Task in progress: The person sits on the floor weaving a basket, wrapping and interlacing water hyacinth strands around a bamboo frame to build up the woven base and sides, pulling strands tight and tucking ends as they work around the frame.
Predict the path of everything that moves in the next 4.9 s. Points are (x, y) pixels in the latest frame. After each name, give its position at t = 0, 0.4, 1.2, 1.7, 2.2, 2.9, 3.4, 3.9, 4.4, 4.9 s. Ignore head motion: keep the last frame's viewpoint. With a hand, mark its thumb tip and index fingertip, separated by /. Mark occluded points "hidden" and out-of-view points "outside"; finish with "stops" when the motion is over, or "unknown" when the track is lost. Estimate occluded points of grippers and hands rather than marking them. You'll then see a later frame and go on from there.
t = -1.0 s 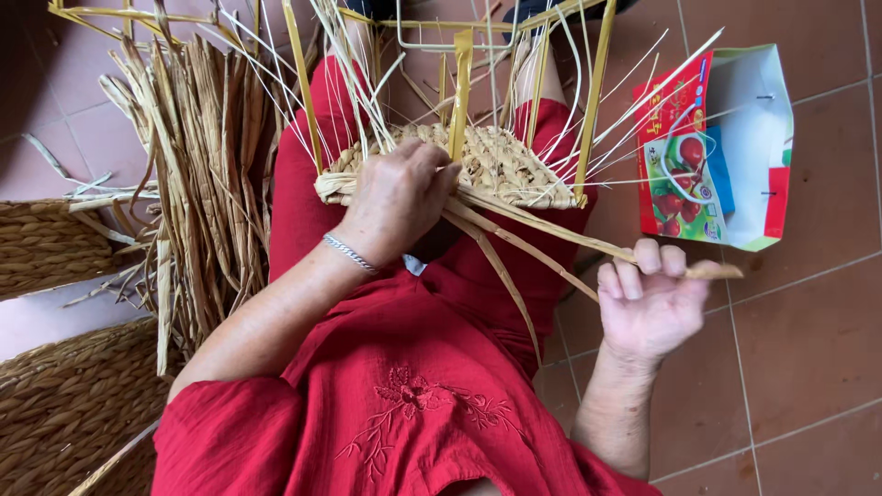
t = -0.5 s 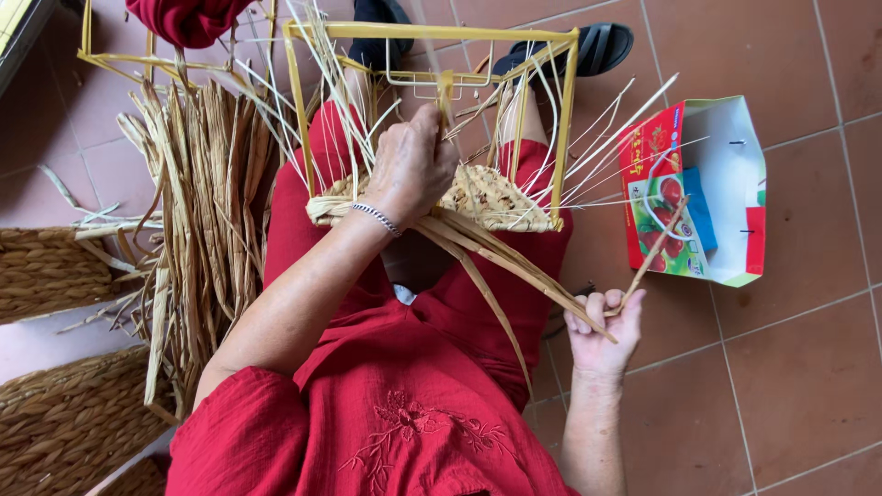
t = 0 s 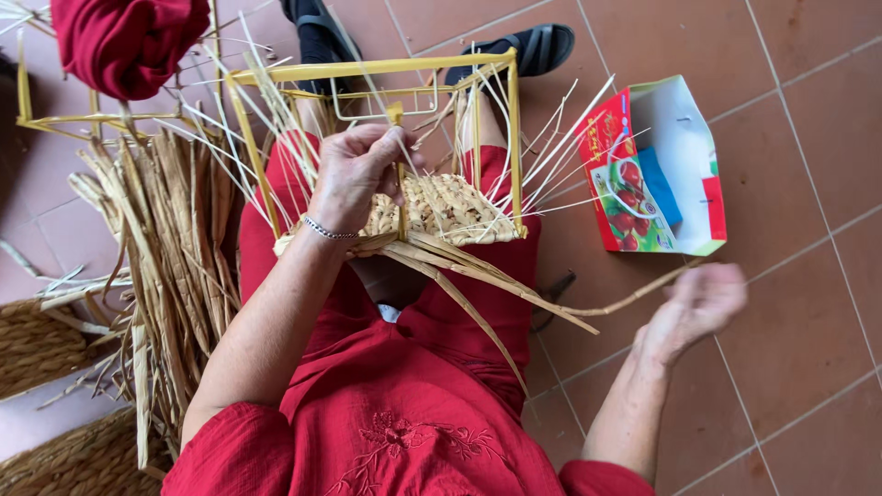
partly woven basket on yellow frame: (407, 196) (422, 198) (408, 206) (408, 207) (422, 213) (418, 216) (414, 206) (414, 204) (405, 197) (415, 188)
left hand: (399, 128)/(413, 141) (422, 177)/(393, 206) (508, 137)/(515, 138) (504, 102)/(509, 123) (500, 108)/(503, 116) (510, 212)/(516, 184) (464, 153)/(470, 135) (347, 86)/(308, 50) (212, 180)/(208, 172) (284, 138)/(308, 131)
right hand: (687, 270)/(705, 263) (521, 153)/(529, 145) (511, 224)/(516, 204) (551, 258)/(561, 253) (679, 282)/(674, 284) (611, 186)/(595, 193) (706, 104)/(705, 99) (508, 188)/(504, 178) (534, 159)/(525, 163) (568, 149)/(555, 167)

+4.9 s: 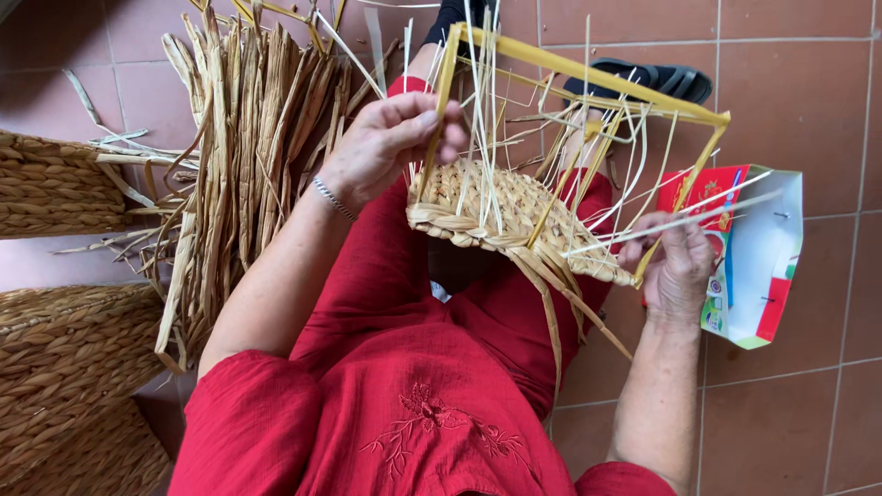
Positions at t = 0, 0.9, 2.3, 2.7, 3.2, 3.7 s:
partly woven basket on yellow frame: (521, 200) (528, 199) (521, 203) (521, 208) (517, 214) (539, 198)
left hand: (429, 110)/(450, 111) (445, 78)/(415, 77) (534, 81)/(525, 79) (558, 107)/(561, 101) unknown
right hand: (673, 217)/(651, 228) (718, 166)/(723, 176) (669, 119)/(668, 117) (671, 132)/(669, 139) (688, 126)/(697, 144) (743, 143)/(735, 159)

